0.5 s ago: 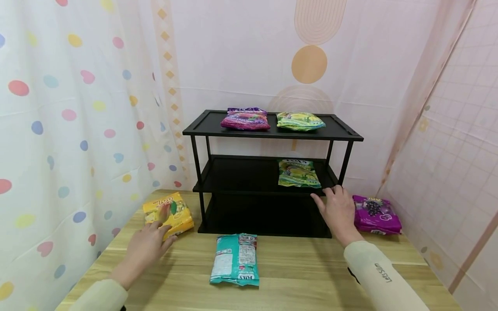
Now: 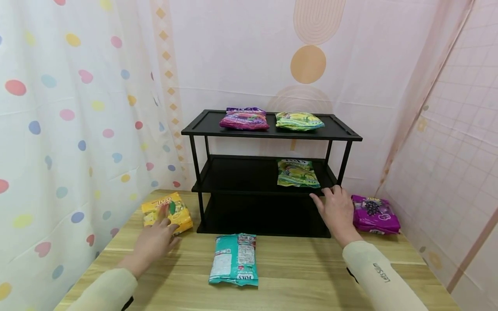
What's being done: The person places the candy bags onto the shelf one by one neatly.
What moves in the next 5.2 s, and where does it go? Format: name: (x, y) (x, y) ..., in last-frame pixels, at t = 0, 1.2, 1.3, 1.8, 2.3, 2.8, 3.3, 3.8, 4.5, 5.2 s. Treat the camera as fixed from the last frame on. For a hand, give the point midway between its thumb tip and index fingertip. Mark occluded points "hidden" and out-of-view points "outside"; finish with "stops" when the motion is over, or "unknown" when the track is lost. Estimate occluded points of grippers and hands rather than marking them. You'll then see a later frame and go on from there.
teal Fox's candy bag: (234, 260) (234, 260) (234, 260) (239, 260) (248, 261) (252, 263) (253, 263) (247, 258) (238, 251) (233, 245)
left hand: (170, 232) (208, 251) (209, 253) (213, 262) (221, 268) (228, 269) (229, 266) (228, 253) (226, 242) (223, 228)

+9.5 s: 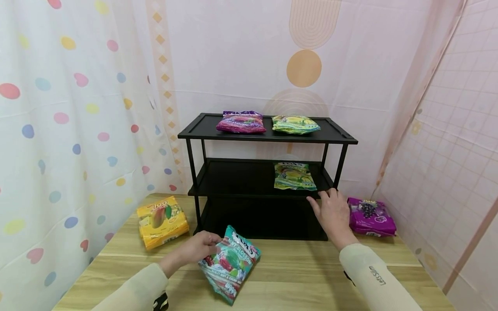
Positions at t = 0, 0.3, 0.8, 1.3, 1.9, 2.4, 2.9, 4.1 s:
teal Fox's candy bag: (230, 263) (231, 253) (233, 236) (235, 223) (235, 206) (235, 195) (237, 189) (239, 190)
left hand: (213, 246) (213, 238) (213, 223) (213, 212) (212, 197) (211, 186) (213, 181) (217, 186)

